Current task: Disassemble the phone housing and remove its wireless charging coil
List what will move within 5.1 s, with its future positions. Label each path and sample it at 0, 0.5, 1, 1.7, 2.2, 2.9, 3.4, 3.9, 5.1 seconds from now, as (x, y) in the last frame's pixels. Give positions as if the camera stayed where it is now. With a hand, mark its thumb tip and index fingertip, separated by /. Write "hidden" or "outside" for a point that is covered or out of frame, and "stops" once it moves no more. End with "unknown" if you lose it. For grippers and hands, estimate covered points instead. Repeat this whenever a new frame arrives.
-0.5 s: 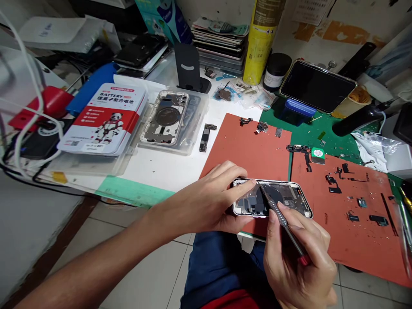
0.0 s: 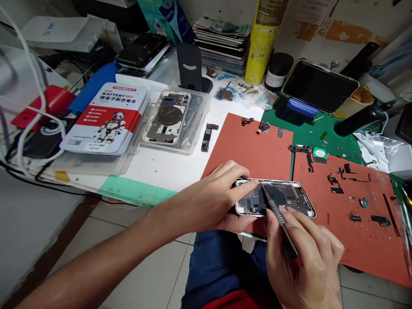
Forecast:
white phone housing with black charging coil: (274, 199) (274, 198) (273, 198) (272, 198) (269, 198) (261, 200) (262, 198) (263, 198) (270, 198)
silver precision screwdriver with red cap: (281, 221) (277, 218) (273, 218) (282, 220) (294, 149) (286, 192) (285, 197) (287, 198) (295, 225)
left hand: (251, 216)/(256, 187) (257, 215)/(257, 186) (255, 213)/(256, 186) (255, 216)/(257, 187) (255, 233)/(256, 189) (237, 182)/(239, 185) (234, 183)/(238, 188) (235, 182)/(239, 188) (245, 221)/(252, 190)
right hand: (267, 214)/(282, 219) (269, 215)/(279, 225) (271, 220)/(272, 218) (275, 218)/(277, 226) (292, 146)/(301, 147) (285, 195)/(295, 188) (284, 199)/(296, 191) (284, 201)/(297, 192) (289, 229)/(312, 235)

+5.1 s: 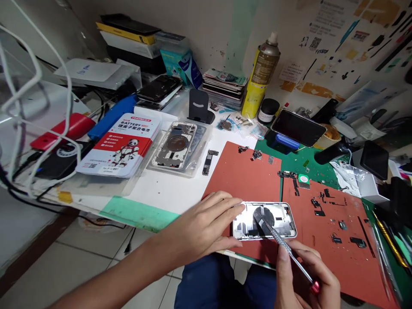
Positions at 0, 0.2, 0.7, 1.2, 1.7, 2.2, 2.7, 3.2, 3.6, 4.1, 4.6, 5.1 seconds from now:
silver precision screwdriver with red cap: (285, 246) (278, 248) (272, 243) (270, 243) (266, 241) (266, 244) (266, 242) (265, 241) (267, 240) (266, 242) (278, 237) (277, 237)
left hand: (241, 243)/(248, 213) (242, 239)/(248, 209) (244, 244)/(245, 210) (245, 242)/(245, 211) (247, 241)/(246, 210) (246, 240)/(244, 210) (245, 241)/(243, 212) (244, 237)/(244, 209) (244, 235)/(244, 210) (243, 233)/(245, 214) stops
right hand: (280, 250)/(299, 256) (267, 248)/(282, 249) (263, 244)/(277, 244) (261, 242)/(268, 242) (260, 238)/(265, 240) (262, 239)/(264, 236) (263, 236)/(268, 234) (260, 234)/(262, 232) (259, 233)/(264, 232) (258, 235)/(262, 234) (275, 231)/(283, 233) (273, 230)/(281, 232)

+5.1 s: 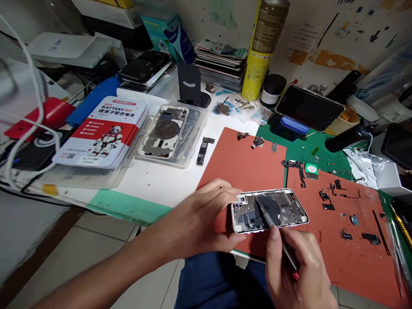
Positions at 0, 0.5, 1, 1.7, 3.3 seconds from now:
left hand: (239, 228)/(249, 203) (237, 228)/(248, 204) (237, 227)/(248, 203) (240, 229)/(248, 202) (241, 229)/(262, 200)
right hand: (273, 227)/(282, 231) (272, 230)/(281, 230) (271, 228)/(280, 230) (267, 235)/(268, 239) unknown

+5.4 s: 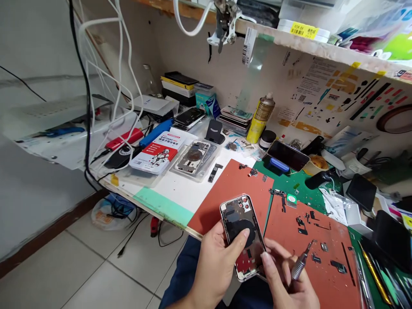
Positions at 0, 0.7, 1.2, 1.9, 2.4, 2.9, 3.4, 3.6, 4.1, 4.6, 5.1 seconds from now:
white phone housing with black charging coil: (243, 237) (247, 238) (247, 237) (248, 234) (254, 233) (260, 236) stops
silver precision screwdriver with red cap: (299, 267) (284, 259) (285, 263) (287, 265) (293, 257) (297, 255) (299, 258) (299, 258) (306, 257) stops
left hand: (250, 227)/(247, 226) (254, 231)/(250, 230) (257, 226)/(251, 225) (258, 222)/(253, 223) (263, 228)/(261, 226) (263, 233)/(263, 239) (264, 233)/(262, 235) (265, 233)/(264, 229) (266, 227)/(263, 226) (269, 228)/(263, 224) (268, 228)/(262, 222)
right hand: (264, 251)/(268, 255) (263, 238)/(265, 236) (264, 239)/(265, 240) (267, 239)/(267, 241) (271, 232)/(271, 234) (274, 233)/(275, 235) (279, 238)/(278, 240) (277, 238)/(278, 239) stops

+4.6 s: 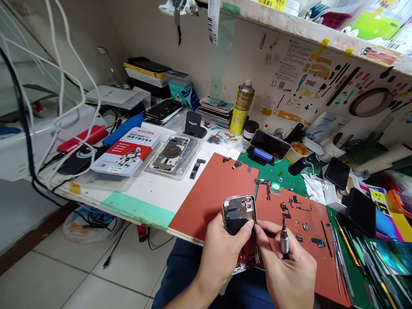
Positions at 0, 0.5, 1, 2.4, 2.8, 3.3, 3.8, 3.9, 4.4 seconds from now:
white phone housing with black charging coil: (241, 232) (241, 230) (242, 228) (242, 231) (243, 231) (246, 228) (226, 214) (221, 213) (207, 213)
silver precision screwdriver with red cap: (285, 241) (286, 240) (283, 236) (288, 243) (291, 241) (294, 238) (267, 230) (258, 231) (249, 223)
left hand: (252, 219)/(247, 215) (251, 219)/(246, 214) (250, 215)/(249, 213) (252, 224)/(247, 216) (255, 226)/(247, 217) (248, 219)/(250, 210) (232, 216)/(229, 201) (227, 216)/(224, 199) (213, 216)/(212, 194)
right hand: (259, 232)/(259, 226) (260, 230)/(259, 229) (259, 226)/(260, 223) (259, 234)/(259, 226) (262, 233)/(263, 226) (264, 229)/(266, 224) (259, 236)/(262, 249) (254, 234)/(257, 244) (247, 228)/(251, 228)

